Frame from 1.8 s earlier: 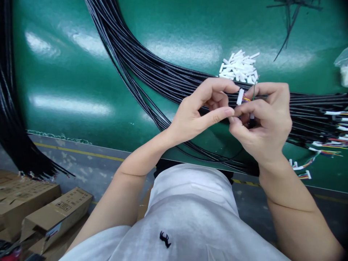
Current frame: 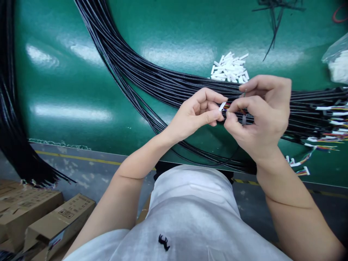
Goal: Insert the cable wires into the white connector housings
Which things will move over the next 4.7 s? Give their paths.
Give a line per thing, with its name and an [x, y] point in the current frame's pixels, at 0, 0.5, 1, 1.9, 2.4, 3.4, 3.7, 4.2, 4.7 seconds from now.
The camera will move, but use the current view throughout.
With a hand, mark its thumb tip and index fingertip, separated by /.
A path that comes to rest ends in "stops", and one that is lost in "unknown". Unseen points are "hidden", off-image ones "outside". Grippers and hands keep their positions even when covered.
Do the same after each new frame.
black cable with colored wires: [227, 159] [228, 159] [228, 159] [227, 157] [225, 159] [224, 156] [224, 157] [223, 162] [222, 164]
white connector housing: [222, 107] [222, 107] [221, 109] [213, 91] [212, 94] [211, 101] [209, 106] [222, 100] [228, 101]
left hand: [228, 113]/[224, 102] [228, 113]/[223, 102] [227, 117]/[223, 105] [214, 98]/[217, 87] [213, 103]/[214, 81] [208, 100]/[212, 101] [213, 105]/[218, 103] [213, 105]/[216, 104] [216, 109]/[221, 98]
right hand: [227, 106]/[229, 112] [226, 110]/[228, 114] [224, 111]/[227, 113] [229, 107]/[232, 102] [223, 109]/[232, 102] [220, 112]/[223, 108] [220, 113]/[221, 112] [218, 117]/[221, 105] [215, 119]/[217, 112]

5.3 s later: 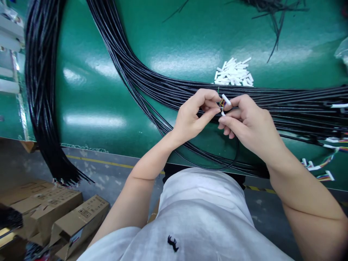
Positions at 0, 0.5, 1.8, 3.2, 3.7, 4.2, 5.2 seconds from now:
white connector housing: [226, 100] [217, 102] [212, 107] [214, 108] [216, 104] [218, 100] [218, 106]
left hand: [220, 110]/[218, 101] [219, 111]/[222, 99] [221, 112]/[220, 104] [219, 112]/[221, 106] [216, 110]/[220, 96] [216, 107]/[216, 95] [226, 116]/[225, 101]
right hand: [219, 120]/[223, 112] [219, 118]/[221, 112] [226, 113]/[226, 111] [225, 115]/[222, 113] [227, 113]/[224, 113] [226, 115]/[225, 113] [227, 111]/[222, 115]

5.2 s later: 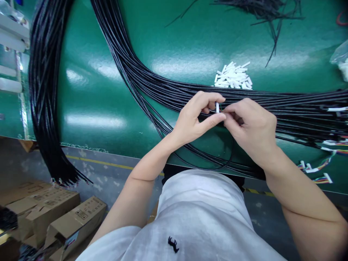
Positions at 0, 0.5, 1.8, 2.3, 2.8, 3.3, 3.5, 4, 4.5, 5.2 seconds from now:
black cable with colored wires: [225, 164] [228, 168] [232, 164] [231, 164] [231, 163] [231, 163] [231, 162] [234, 163] [233, 161] [230, 156]
white connector housing: [217, 108] [211, 102] [225, 99] [221, 107] [222, 109] [222, 112] [222, 113] [230, 98] [217, 105] [219, 97]
left hand: [226, 117]/[225, 103] [215, 103]/[214, 100] [225, 115]/[221, 116] [223, 110]/[225, 103] [226, 111]/[224, 106] [228, 117]/[224, 111] [225, 111]/[223, 110] [225, 111]/[220, 112] [218, 106]/[215, 106] [214, 101]/[213, 101]
right hand: [227, 113]/[221, 117] [220, 128]/[224, 129] [229, 114]/[229, 118] [228, 119]/[227, 125] [232, 112]/[226, 117] [230, 114]/[227, 119] [230, 115]/[225, 121] [237, 105]/[243, 108] [232, 104]/[240, 98] [225, 109]/[219, 116]

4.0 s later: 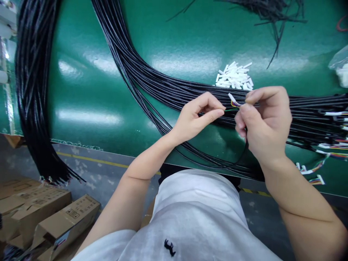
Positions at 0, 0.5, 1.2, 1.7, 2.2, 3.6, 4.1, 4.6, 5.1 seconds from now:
black cable with colored wires: [234, 165] [233, 162] [230, 157] [234, 168] [228, 168] [229, 166] stops
white connector housing: [232, 98] [219, 105] [221, 97] [245, 77] [229, 90] [223, 97] [227, 105] [225, 111] [224, 113]
left hand: [227, 111]/[220, 112] [220, 106]/[216, 106] [216, 100]/[214, 101] [217, 98]/[218, 100] [220, 102]/[222, 97] [225, 108]/[222, 108] [228, 106]/[229, 102] [230, 110]/[226, 106] [232, 112]/[224, 112]
right hand: [239, 106]/[245, 109] [234, 104]/[243, 98] [227, 109]/[220, 116] [224, 114]/[222, 125] [214, 117]/[214, 129] [231, 112]/[228, 115] [230, 115]/[228, 118] [235, 113]/[229, 118] [231, 115]/[225, 119]

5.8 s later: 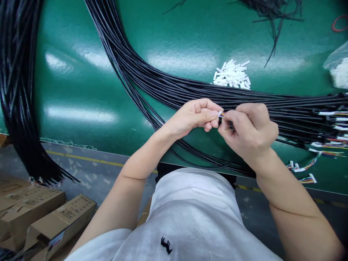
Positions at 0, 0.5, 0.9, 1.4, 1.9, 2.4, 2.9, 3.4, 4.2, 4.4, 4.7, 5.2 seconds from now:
black cable with colored wires: [226, 164] [228, 167] [237, 176] hidden [340, 232] [285, 189] [254, 177] stops
white connector housing: [220, 113] [221, 116] [224, 118] [216, 116] outside outside outside outside outside outside outside hidden
black cable with colored wires: hidden hidden hidden hidden [242, 127] [242, 127] [238, 138] [238, 135] [227, 156] [214, 164] [230, 150] [297, 180]
left hand: [230, 111]/[221, 113] [231, 116]/[221, 114] [230, 122]/[221, 117] [219, 115]/[220, 105] [211, 172]/[231, 151] [214, 154]/[220, 150] [219, 132]/[216, 130] [219, 133]/[217, 133] [200, 162]/[195, 164] [203, 176]/[199, 176] [213, 174]/[207, 164] [257, 181]/[244, 182]
right hand: [223, 114]/[219, 117] [222, 115]/[219, 120] [219, 117]/[217, 120] [219, 126]/[220, 131] [332, 166]/[327, 162] [250, 167]/[259, 154] [266, 164]/[268, 165] [236, 154]/[231, 153] outside/[319, 132] [277, 133]/[260, 127] [342, 112]/[319, 115] unknown

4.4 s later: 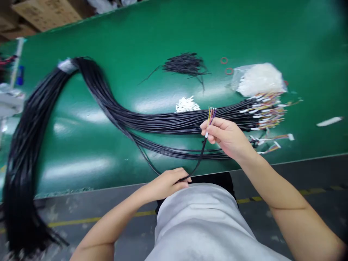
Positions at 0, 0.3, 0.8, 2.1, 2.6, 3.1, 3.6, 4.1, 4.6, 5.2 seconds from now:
black cable with colored wires: [196, 167] [202, 151] [244, 155] [199, 168] [198, 170] [200, 168] [203, 165] [202, 165] [207, 156] [208, 159]
white connector housing: hidden hidden hidden hidden hidden hidden hidden hidden [187, 106] [190, 120]
left hand: [191, 181]/[190, 184] [193, 172]/[189, 168] [214, 161]/[210, 167] [185, 123]/[184, 129] [186, 123]/[184, 128] [185, 123]/[182, 128] [187, 125]/[183, 133] [185, 129]/[184, 133] [188, 109]/[189, 110] [193, 119]/[190, 119]
right hand: [205, 127]/[203, 127] [214, 110]/[218, 113] [250, 109]/[233, 114] [180, 128]/[189, 130] [178, 131]/[188, 130] [178, 129]/[190, 133] [183, 133]/[198, 134] [186, 128]/[191, 130] [199, 117]/[201, 119] [198, 121]/[198, 122]

